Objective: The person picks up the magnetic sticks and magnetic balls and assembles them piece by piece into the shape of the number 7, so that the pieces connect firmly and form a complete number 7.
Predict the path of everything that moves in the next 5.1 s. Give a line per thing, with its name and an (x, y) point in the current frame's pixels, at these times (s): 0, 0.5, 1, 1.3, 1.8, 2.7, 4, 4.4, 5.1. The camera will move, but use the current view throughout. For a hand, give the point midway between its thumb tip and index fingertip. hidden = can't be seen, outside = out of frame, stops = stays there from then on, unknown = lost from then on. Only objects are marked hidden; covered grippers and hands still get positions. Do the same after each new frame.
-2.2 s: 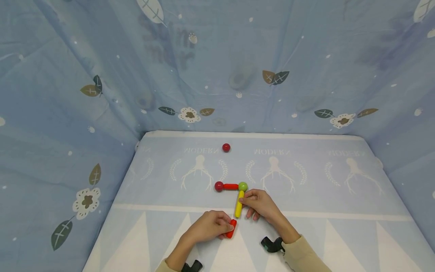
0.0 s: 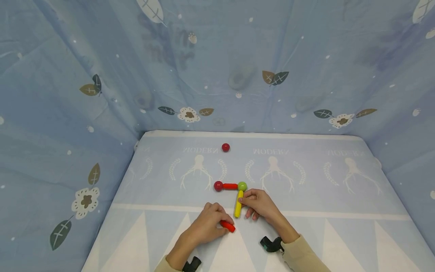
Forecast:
short red magnetic stick: (228, 226) (227, 226) (227, 226) (227, 227) (230, 229) (234, 225) (240, 209) stops
left hand: (229, 229) (226, 221) (228, 219) (226, 220) (228, 218) (232, 217) (220, 150) stops
right hand: (239, 200) (238, 200) (239, 200) (239, 200) (239, 200) (238, 200) (245, 186) stops

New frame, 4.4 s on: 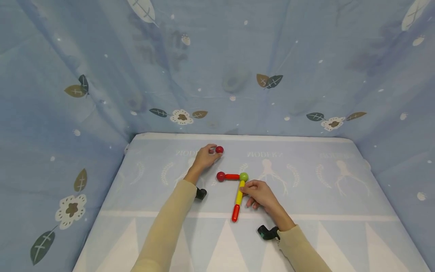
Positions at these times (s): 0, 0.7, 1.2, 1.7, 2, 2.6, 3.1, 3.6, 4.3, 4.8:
red magnetic ball: (220, 150) (219, 150) (217, 166) (220, 203) (223, 219) (227, 225) stops
left hand: (217, 150) (216, 151) (215, 167) (218, 204) (221, 221) (226, 229) (226, 230) (220, 210) (219, 174) (221, 176)

